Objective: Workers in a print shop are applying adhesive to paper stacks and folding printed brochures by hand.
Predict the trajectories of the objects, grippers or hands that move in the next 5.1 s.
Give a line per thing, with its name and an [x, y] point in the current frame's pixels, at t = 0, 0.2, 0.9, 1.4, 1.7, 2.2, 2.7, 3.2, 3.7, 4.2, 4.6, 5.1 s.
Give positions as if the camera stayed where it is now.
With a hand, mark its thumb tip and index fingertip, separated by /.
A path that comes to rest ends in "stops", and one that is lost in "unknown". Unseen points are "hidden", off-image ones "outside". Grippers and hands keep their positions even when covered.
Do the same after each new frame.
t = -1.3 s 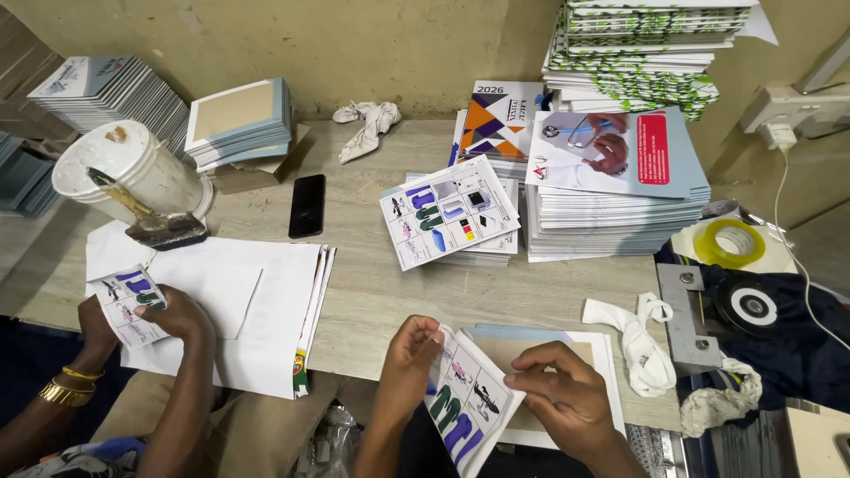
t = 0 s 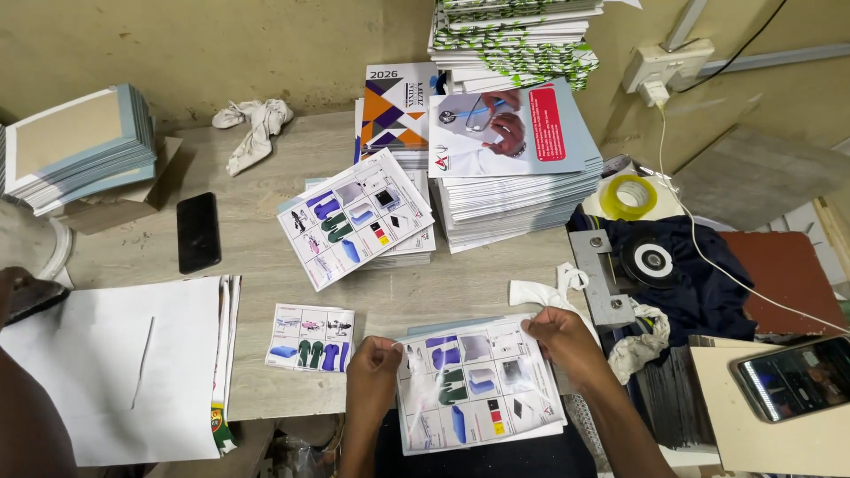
white wiping cloth: [560, 292] [560, 292] [560, 292] [560, 292] [560, 292] [560, 292] [560, 292] [560, 292] [560, 292] [560, 292] [559, 293] [473, 343]
left hand: [398, 344]/[399, 353] [400, 346]/[390, 342] [401, 345]/[401, 342] [400, 347]/[399, 342] [400, 347]/[399, 341] [400, 345]/[399, 344] [399, 344]/[399, 344] [503, 371]/[465, 323] [531, 385]/[500, 336] [441, 384]/[397, 344] [479, 396]/[430, 351] [559, 443]/[569, 391]
right hand: [525, 323]/[538, 336] [525, 323]/[538, 335] [525, 326]/[543, 340] [527, 324]/[542, 339] [527, 325]/[545, 338] [527, 324]/[543, 336] [526, 323]/[543, 336] [523, 328]/[542, 335] [543, 414]/[569, 421] [557, 392]/[571, 389] [538, 301]/[551, 308] [435, 358]/[434, 375]

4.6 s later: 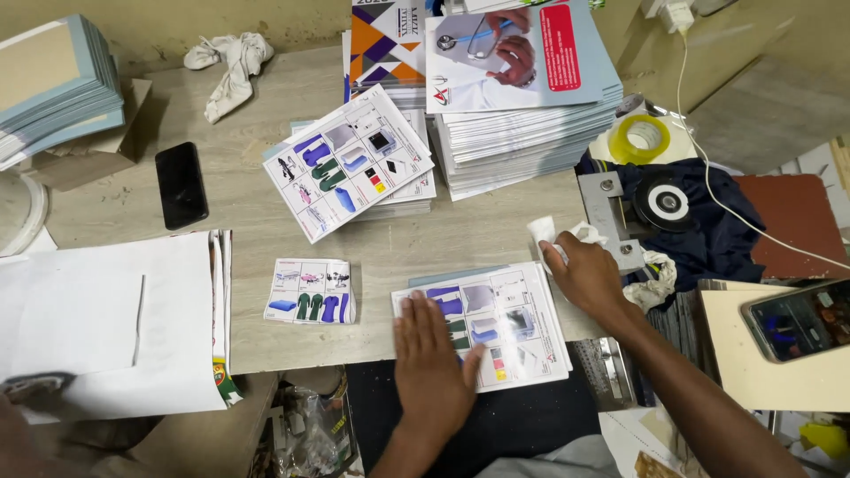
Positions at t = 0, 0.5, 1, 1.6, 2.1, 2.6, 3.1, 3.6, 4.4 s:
white wiping cloth: [564, 242] [476, 295] [543, 278] [414, 353] [454, 372] [514, 274] [533, 325] [579, 337] [527, 313]
left hand: [483, 346]/[432, 303] [563, 389]/[574, 339] [373, 341]/[374, 318] [540, 399]/[537, 344] [411, 289]/[403, 265] [476, 311]/[428, 275] [500, 325]/[458, 280] [495, 320]/[455, 277] outside/[640, 456]
right hand: [543, 250]/[556, 257] [437, 311]/[437, 327] [536, 283]/[542, 271] [404, 346]/[422, 351] [430, 388]/[434, 392] [519, 259]/[532, 267] [544, 313]/[550, 314] [559, 352]/[568, 359] [490, 338]/[488, 351]

